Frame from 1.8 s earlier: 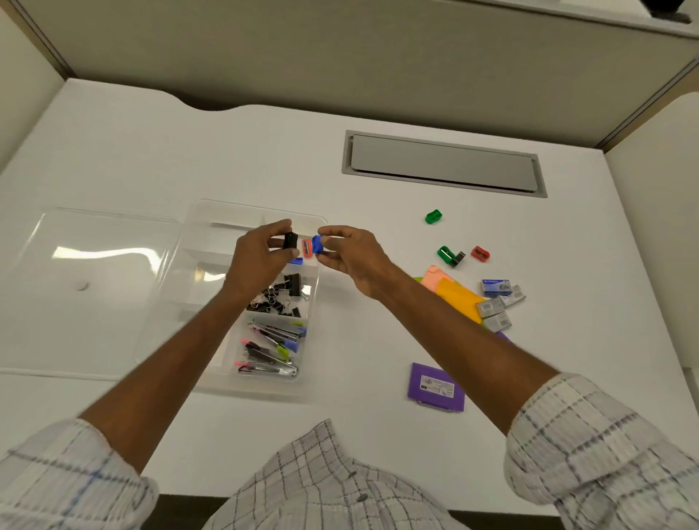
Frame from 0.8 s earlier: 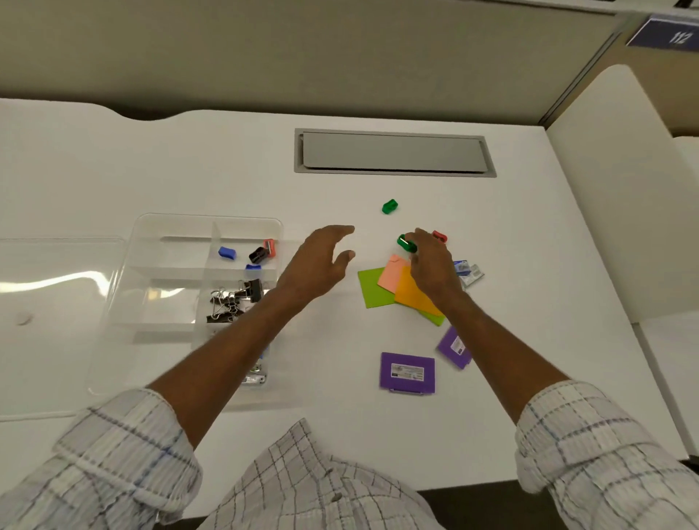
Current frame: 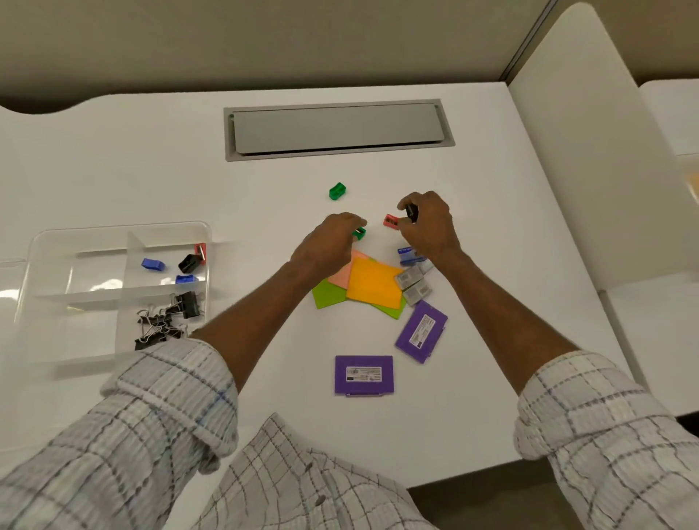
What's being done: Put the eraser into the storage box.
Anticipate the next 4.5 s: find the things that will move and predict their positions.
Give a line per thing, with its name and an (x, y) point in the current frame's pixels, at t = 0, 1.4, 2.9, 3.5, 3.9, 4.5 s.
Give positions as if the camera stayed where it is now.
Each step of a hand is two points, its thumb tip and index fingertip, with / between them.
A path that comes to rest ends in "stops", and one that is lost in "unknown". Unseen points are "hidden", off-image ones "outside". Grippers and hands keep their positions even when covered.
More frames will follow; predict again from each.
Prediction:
green pencil sharpener: (359, 233) (183, 246) (184, 253) stops
black pencil sharpener: (412, 212) (246, 244) (195, 271) stops
red pencil sharpener: (392, 222) (216, 242) (165, 276) stops
green pencil sharpener: (337, 190) (337, 190) (337, 190) (335, 193) (328, 217) (250, 215)
left hand: (346, 239)/(362, 219) (196, 246)/(192, 234) (303, 217)/(304, 191) (307, 241)/(304, 214) (296, 254)/(293, 226) (240, 261)/(240, 242)
right hand: (400, 221)/(403, 207) (229, 237)/(212, 241) (333, 215)/(334, 194) (346, 209)/(334, 193) (324, 229)/(322, 214) (242, 223)/(248, 209)

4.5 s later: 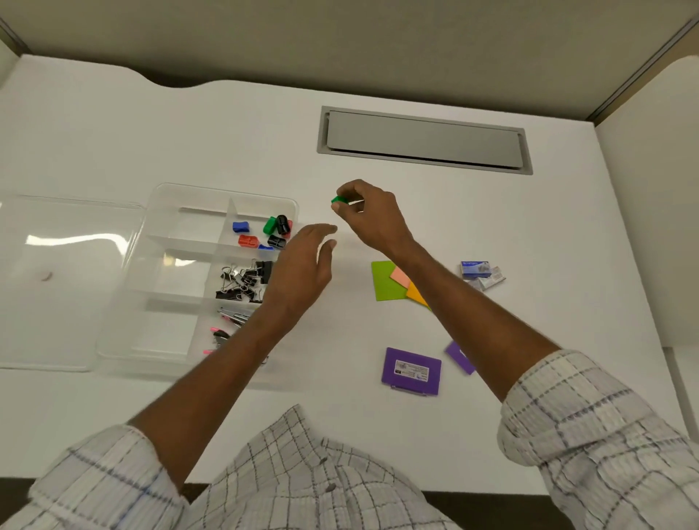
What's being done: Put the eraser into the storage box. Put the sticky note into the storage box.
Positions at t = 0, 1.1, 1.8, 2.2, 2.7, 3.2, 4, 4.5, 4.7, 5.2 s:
green pencil sharpener: (340, 201) hidden (244, 239) stops
orange and pink sticky notes: (415, 292) (415, 292) (427, 283) (425, 269) (420, 268) (407, 260) (295, 237) (184, 199) (175, 202) (174, 206)
left hand: (327, 239)/(328, 223) (273, 222)/(277, 208) (386, 302)/(392, 287) (377, 293)/(382, 280) (381, 271)/(371, 246) (388, 245)/(396, 233) (272, 243)/(270, 225) (163, 207)/(159, 193) (155, 208)/(146, 190) (150, 205)/(151, 195)
right hand: (334, 206)/(340, 195) (341, 243)/(334, 230) (426, 304)/(440, 266) (421, 264)/(429, 254) (416, 263)/(419, 251) (407, 256)/(408, 240) (320, 216)/(321, 213) (217, 204)/(225, 203) (206, 207)/(220, 199) (205, 216)/(210, 212)

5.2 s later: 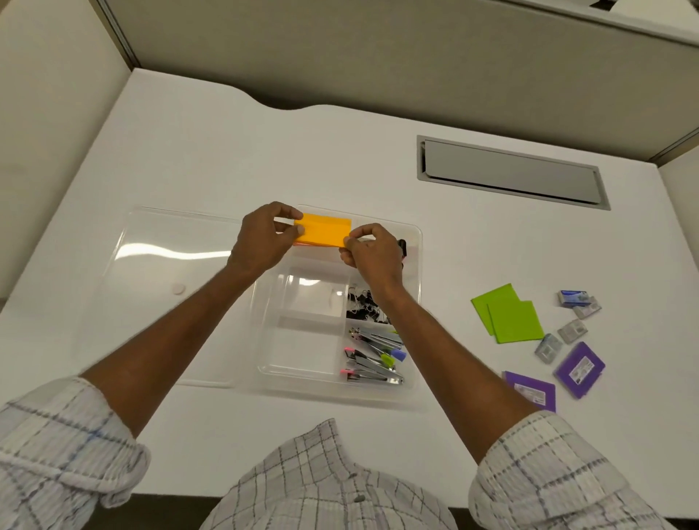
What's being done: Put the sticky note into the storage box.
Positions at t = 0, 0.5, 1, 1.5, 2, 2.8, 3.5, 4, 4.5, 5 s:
orange and pink sticky notes: (323, 229) (332, 247) (329, 243) (323, 250) (323, 250) (323, 250) (323, 250) (323, 250) (323, 250) hidden
green sticky notes: (509, 316) (509, 316) (509, 316) (503, 313) (504, 318) (509, 320) (468, 270) (355, 238) (322, 231) (332, 250)
left hand: (301, 227)/(299, 218) (320, 246)/(324, 242) (341, 251)/(319, 264) (462, 271)/(459, 265) (504, 328)/(487, 292) (496, 316)/(496, 302) (452, 268)/(438, 256) (323, 237)/(318, 223) (292, 234)/(300, 217) (315, 242)/(326, 238)
right hand: (352, 240)/(354, 236) (361, 247)/(350, 240) (472, 268)/(464, 261) (500, 327)/(524, 302) (518, 319)/(524, 290) (524, 313)/(523, 299) (493, 276)/(494, 263) (381, 254)/(390, 237) (347, 244)/(341, 242) (364, 246)/(343, 236)

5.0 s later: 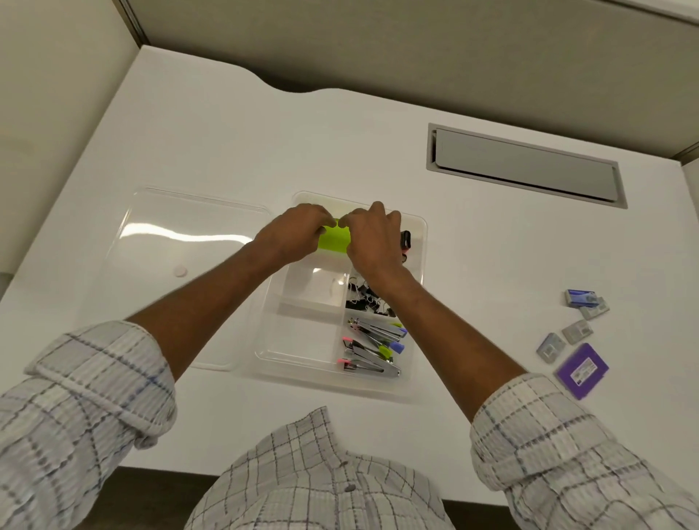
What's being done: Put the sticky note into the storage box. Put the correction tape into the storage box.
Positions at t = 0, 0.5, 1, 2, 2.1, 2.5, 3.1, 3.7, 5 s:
white and blue eraser: (550, 348) (550, 348) (550, 348) (547, 331) (542, 323) (534, 320) (528, 318) (455, 286) (320, 267)
white and blue eraser: (577, 332) (577, 332) (577, 332) (577, 332) (577, 332) (571, 330) (543, 328) (470, 295) (326, 290)
left hand: (318, 229)/(329, 226) (332, 230)/(335, 228) (483, 304)/(488, 291) (566, 341)/(552, 321) (565, 334)/(552, 315) (557, 331)/(542, 313) (560, 321)/(539, 308) (495, 298)/(464, 280) (283, 273)/(297, 253)
right hand: (366, 235)/(346, 224) (398, 262)/(383, 240) (511, 329)/(523, 308) (555, 354)/(579, 325) (561, 351)/(588, 318) (563, 339)/(583, 317) (548, 344)/(562, 309) (471, 315)/(483, 285) (327, 282)/(325, 262)

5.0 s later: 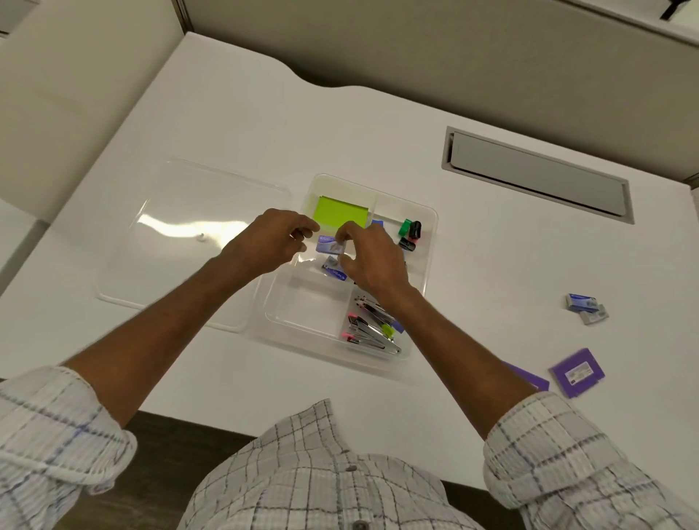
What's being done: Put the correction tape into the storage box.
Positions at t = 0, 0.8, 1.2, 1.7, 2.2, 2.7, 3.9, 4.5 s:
blue and white eraser: (581, 303) (581, 303) (581, 303) (581, 303) (583, 318) (551, 299) (311, 255) (310, 265)
white and blue eraser: (594, 316) (594, 316) (594, 316) (594, 316) (595, 328) (585, 314) (368, 235) (334, 246)
left hand: (299, 244)/(313, 227) (399, 257)/(409, 245) (515, 302)/(523, 280) (566, 316)/(580, 294) (593, 324)/(588, 311) (567, 312)/(568, 287) (311, 266)/(318, 260) (292, 248)/(313, 257)
right hand: (339, 257)/(339, 239) (442, 283)/(440, 270) (561, 318)/(569, 305) (588, 326)/(614, 305) (593, 327)/(602, 316) (612, 310)/(597, 302) (369, 245)/(382, 235) (337, 252)/(347, 236)

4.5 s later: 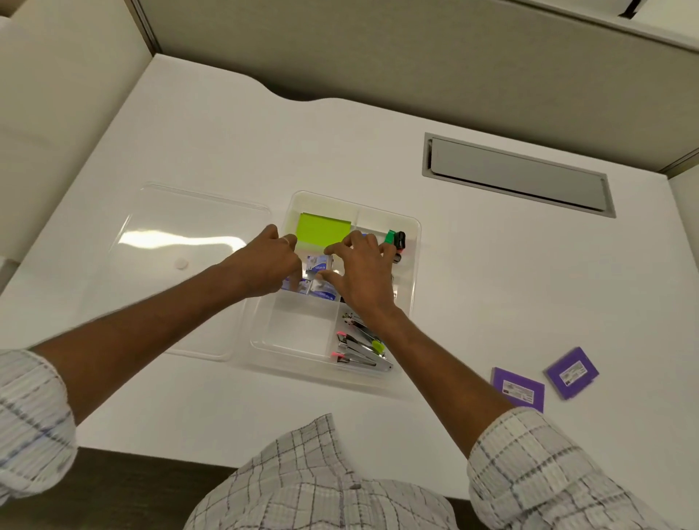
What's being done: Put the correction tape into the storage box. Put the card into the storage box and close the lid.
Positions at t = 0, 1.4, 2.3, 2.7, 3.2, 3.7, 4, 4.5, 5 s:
purple and grey flat case: (518, 391) (518, 391) (518, 390) (502, 355) (392, 326) (303, 319) (293, 336) (296, 335) (300, 334)
left hand: (275, 270)/(297, 277) (464, 338)/(473, 306) (506, 372)/(502, 377) (497, 362)/(490, 353) (370, 322)/(359, 299) (267, 322)/(269, 299) (266, 320)/(281, 309) (327, 336)/(337, 320) (474, 369)/(481, 340)
right hand: (321, 271)/(330, 254) (480, 354)/(487, 333) (515, 396)/(519, 384) (518, 365)/(522, 346) (426, 333)/(421, 322) (326, 311)/(318, 307) (320, 320)/(310, 320) (387, 323)/(379, 310) (515, 371)/(527, 350)

